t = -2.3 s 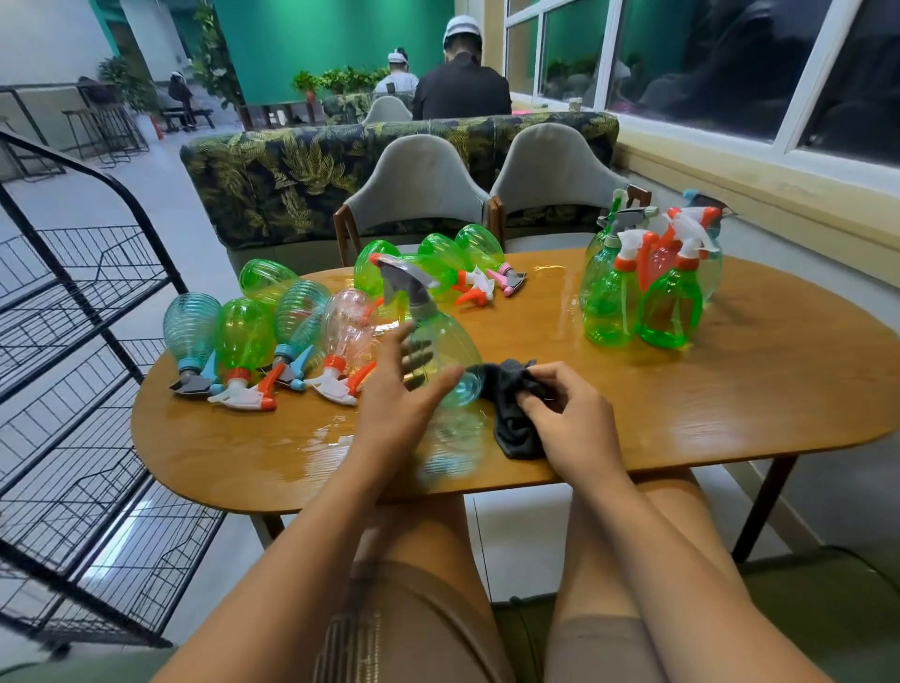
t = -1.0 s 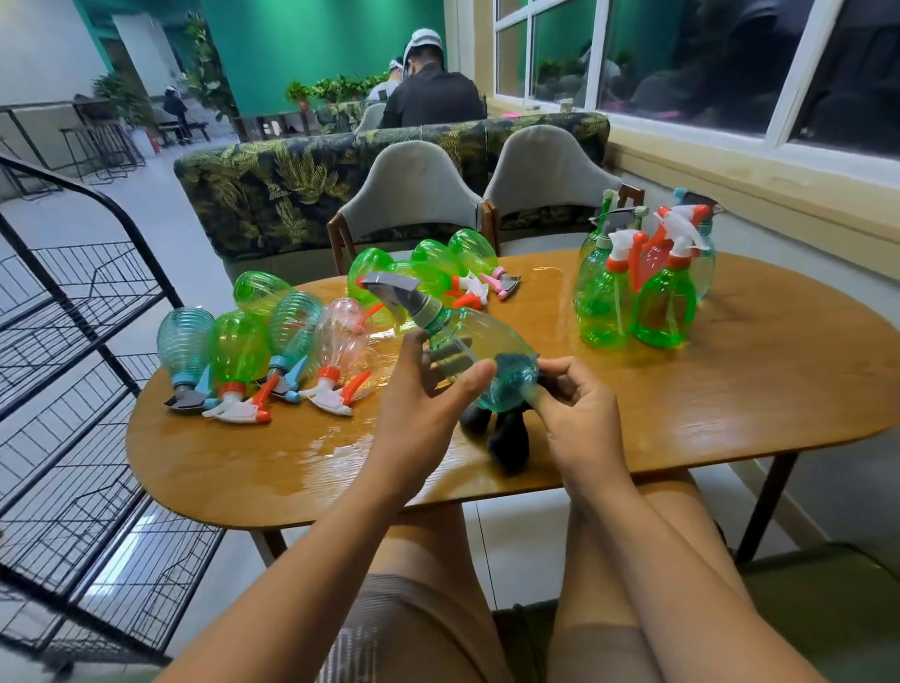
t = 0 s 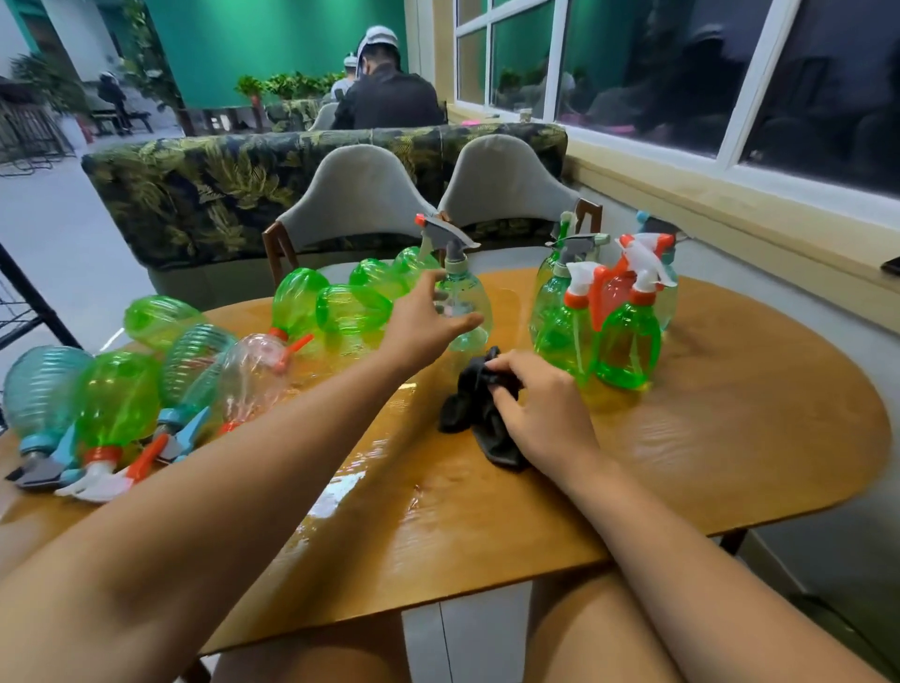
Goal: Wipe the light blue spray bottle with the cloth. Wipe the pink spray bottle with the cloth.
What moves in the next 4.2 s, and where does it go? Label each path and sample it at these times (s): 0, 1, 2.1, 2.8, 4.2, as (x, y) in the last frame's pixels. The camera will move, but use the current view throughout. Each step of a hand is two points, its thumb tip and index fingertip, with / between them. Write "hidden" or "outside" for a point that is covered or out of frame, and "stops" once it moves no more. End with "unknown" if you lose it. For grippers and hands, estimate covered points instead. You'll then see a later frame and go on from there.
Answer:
light blue spray bottle with grey head: (463, 301) (504, 295) stops
green spray bottle with pink trigger: (413, 265) (413, 265) (428, 269) (418, 230) (401, 404)
black cloth: (482, 410) (488, 410) (487, 411) (487, 410) (439, 462)
left hand: (484, 316)/(449, 274) (486, 311)/(476, 263) (461, 319)/(445, 303) (441, 307)/(428, 290) (387, 399)/(377, 379)
right hand: (499, 389)/(490, 371) (504, 397)/(495, 382) (503, 399)/(495, 385) (504, 398)/(496, 386) (437, 474)/(429, 458)

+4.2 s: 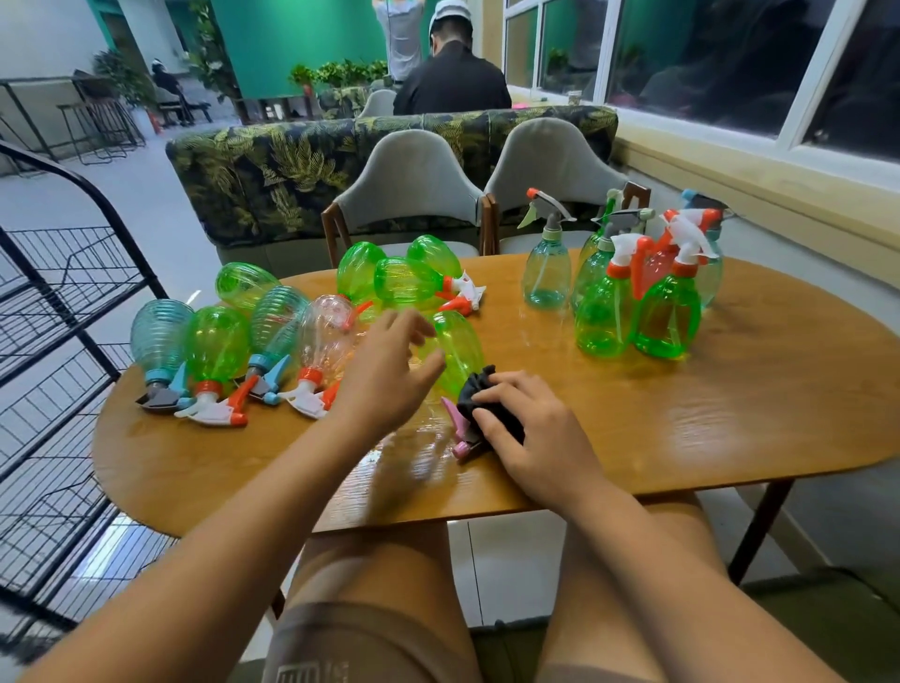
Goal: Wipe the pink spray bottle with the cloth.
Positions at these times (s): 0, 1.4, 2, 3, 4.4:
green spray bottle with pink trigger: (454, 355) (451, 362) (448, 361) (431, 358) (429, 366)
black cloth: (487, 404) (458, 436) (494, 404) (513, 399) (547, 401)
left hand: (443, 349)/(435, 332) (468, 347)/(443, 307) (466, 347)/(437, 311) (424, 356)/(406, 324) (452, 370)/(396, 326)
right hand: (485, 414)/(478, 401) (471, 447)/(447, 428) (514, 401)/(490, 374) (487, 396)/(498, 358) (559, 394)/(544, 378)

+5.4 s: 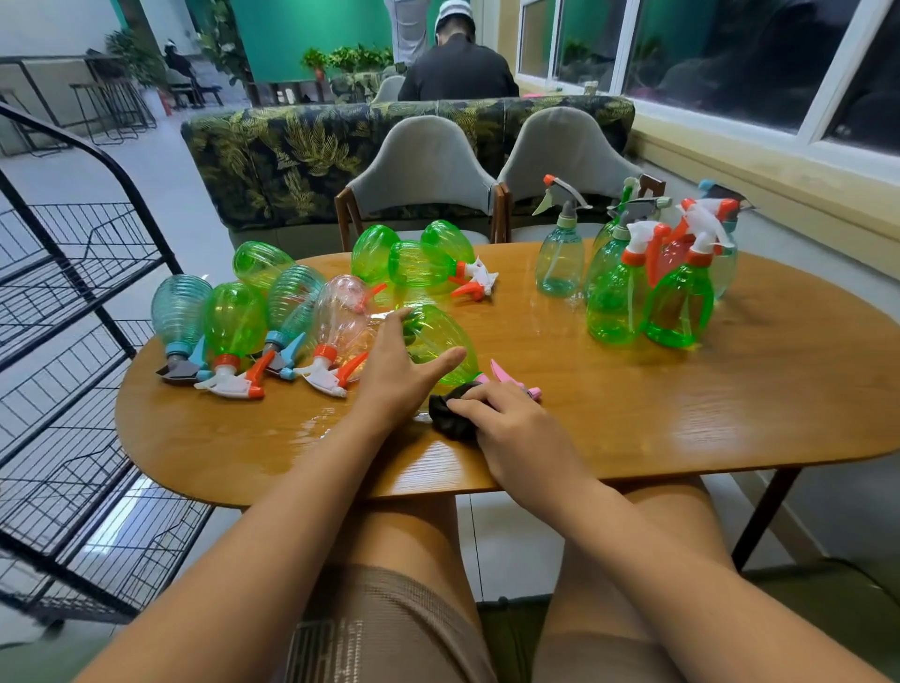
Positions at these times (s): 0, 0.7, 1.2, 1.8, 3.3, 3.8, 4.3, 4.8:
black cloth: (454, 414) (505, 390) (473, 389) (516, 382) (530, 382) stops
left hand: (464, 350)/(411, 307) (466, 346)/(413, 304) (463, 346)/(417, 304) (465, 346)/(418, 303) (470, 347)/(438, 288) (436, 374)/(479, 309) (429, 356)/(468, 299) (480, 368)/(448, 307)
right hand: (483, 425)/(456, 399) (526, 401)/(515, 381) (495, 409)/(475, 386) (545, 395)/(520, 371) (556, 397)/(530, 374) (539, 397)/(527, 368) (554, 394)/(535, 362) (550, 397)/(533, 369)

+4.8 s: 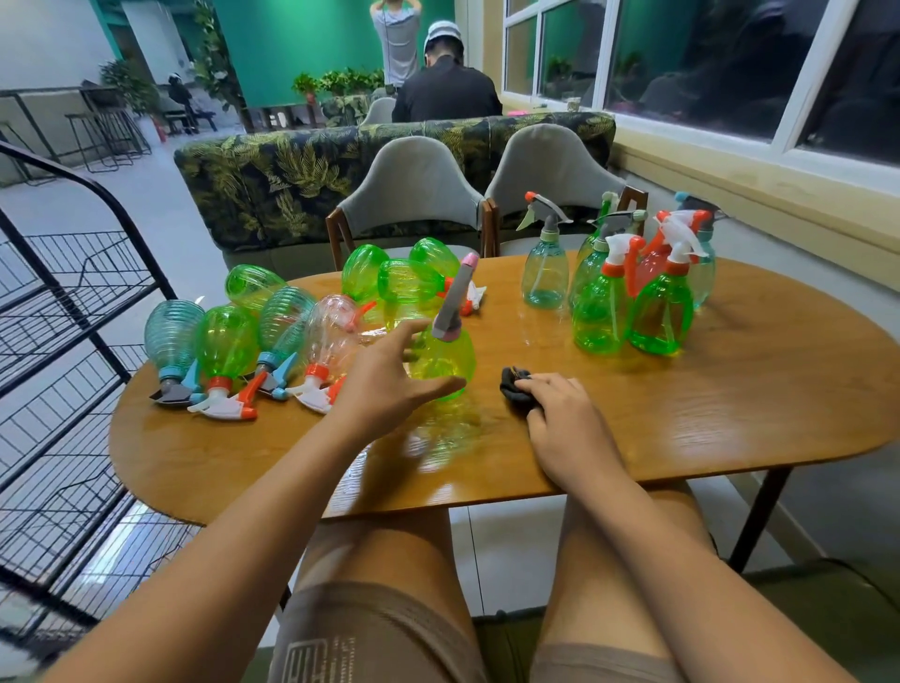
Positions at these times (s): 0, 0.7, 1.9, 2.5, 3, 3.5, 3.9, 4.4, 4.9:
green spray bottle with pink trigger: (442, 359) (455, 386) (446, 389) (460, 392) (459, 392) (452, 395) (458, 396) (459, 393) (453, 397)
black cloth: (516, 389) (527, 398) (487, 407) (489, 357) (503, 387) (499, 403) (491, 359) (504, 384) (497, 396)
left hand: (467, 382)/(434, 323) (479, 399)/(436, 350) (466, 394)/(431, 343) (474, 400)/(445, 339) (470, 400)/(445, 343) (473, 399)/(441, 351) (475, 404)/(443, 342) (472, 403)/(444, 350) (471, 399)/(440, 350)
right hand: (538, 408)/(520, 381) (540, 396)/(515, 364) (492, 414)/(486, 403) (498, 355)/(510, 335) (511, 393)/(497, 378) (497, 416)/(490, 390) (498, 372)/(525, 338) (506, 402)/(502, 381) (504, 412)/(493, 394)

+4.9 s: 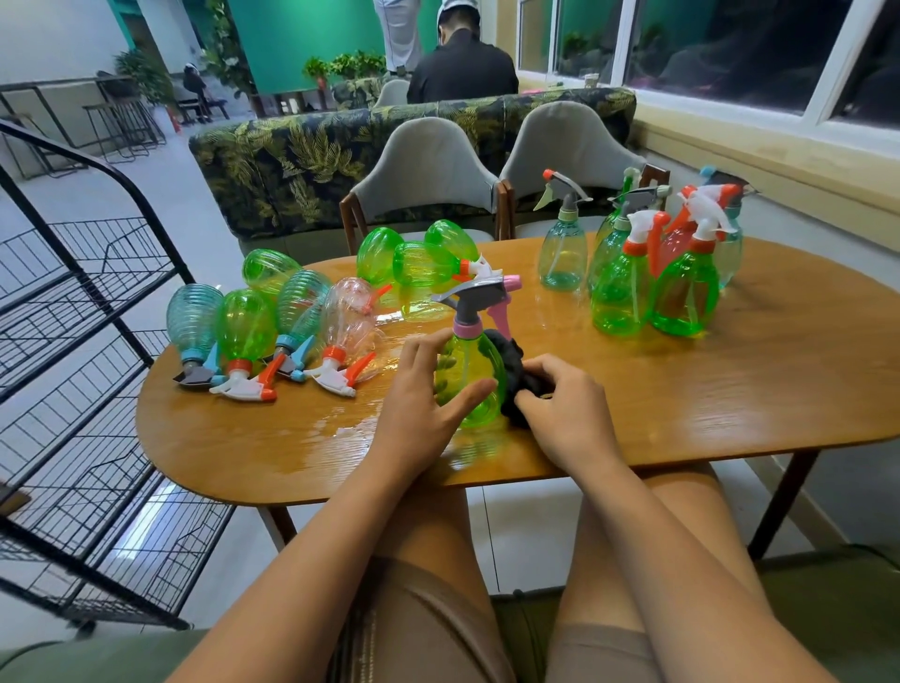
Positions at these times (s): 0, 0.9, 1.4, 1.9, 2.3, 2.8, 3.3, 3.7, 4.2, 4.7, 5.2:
black cloth: (515, 377) (526, 360) (515, 368) (512, 339) (516, 350) (517, 384) (503, 344) (513, 347) (519, 377) (517, 354) (522, 352)
right hand: (522, 393)/(511, 375) (516, 381)/(521, 364) (512, 408)/(515, 393) (508, 364)/(521, 313) (520, 365)/(511, 349) (521, 400)/(520, 393) (518, 355)/(510, 326) (522, 349)/(527, 324) (516, 391)/(510, 379) (519, 373)/(512, 339) (529, 369)/(516, 345)

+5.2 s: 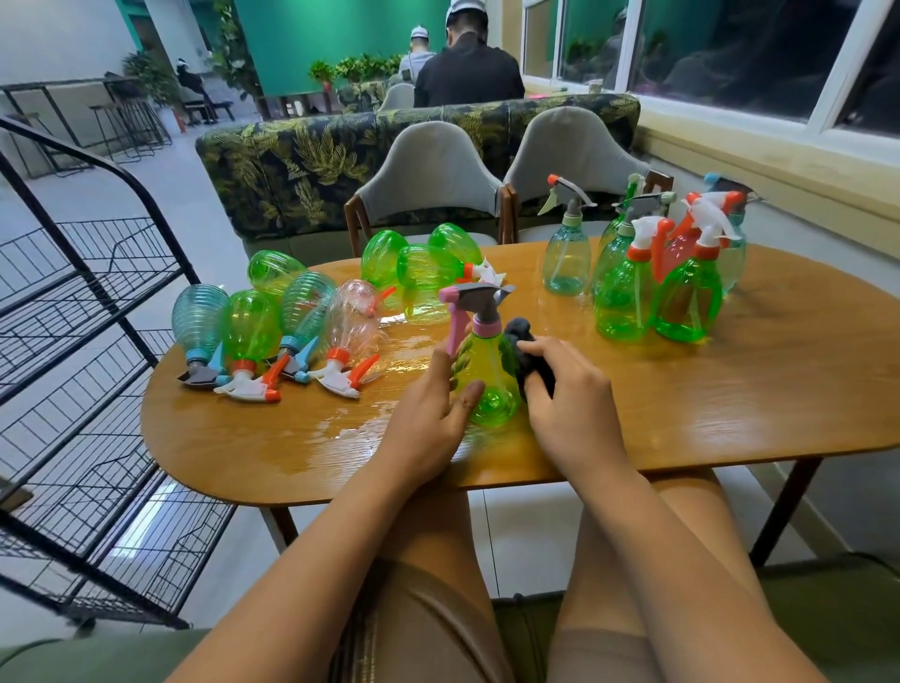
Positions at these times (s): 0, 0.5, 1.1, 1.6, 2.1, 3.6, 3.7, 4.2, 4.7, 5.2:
green spray bottle with pink trigger: (487, 379) (478, 380) (482, 383) (485, 382) (477, 382) (458, 322) (463, 329) (492, 305) (500, 324) (526, 280)
black cloth: (526, 356) (521, 383) (520, 351) (525, 384) (521, 366) (512, 368) (522, 365) (501, 388) (535, 380) (563, 348)
left hand: (481, 380)/(464, 340) (490, 380)/(464, 336) (492, 387)/(473, 333) (504, 402)/(474, 332) (493, 396)/(470, 327) (464, 331)/(426, 289) (470, 335)/(431, 291) (500, 318)/(457, 274) (506, 336)/(470, 290) (551, 291)/(511, 244)
right hand: (533, 374)/(520, 349) (528, 400)/(515, 387) (520, 359)/(512, 330) (534, 397)/(518, 385) (523, 382)/(515, 362) (530, 375)/(524, 346) (536, 371)/(534, 342) (516, 385)/(513, 365) (545, 368)/(545, 352) (569, 353)/(563, 333)

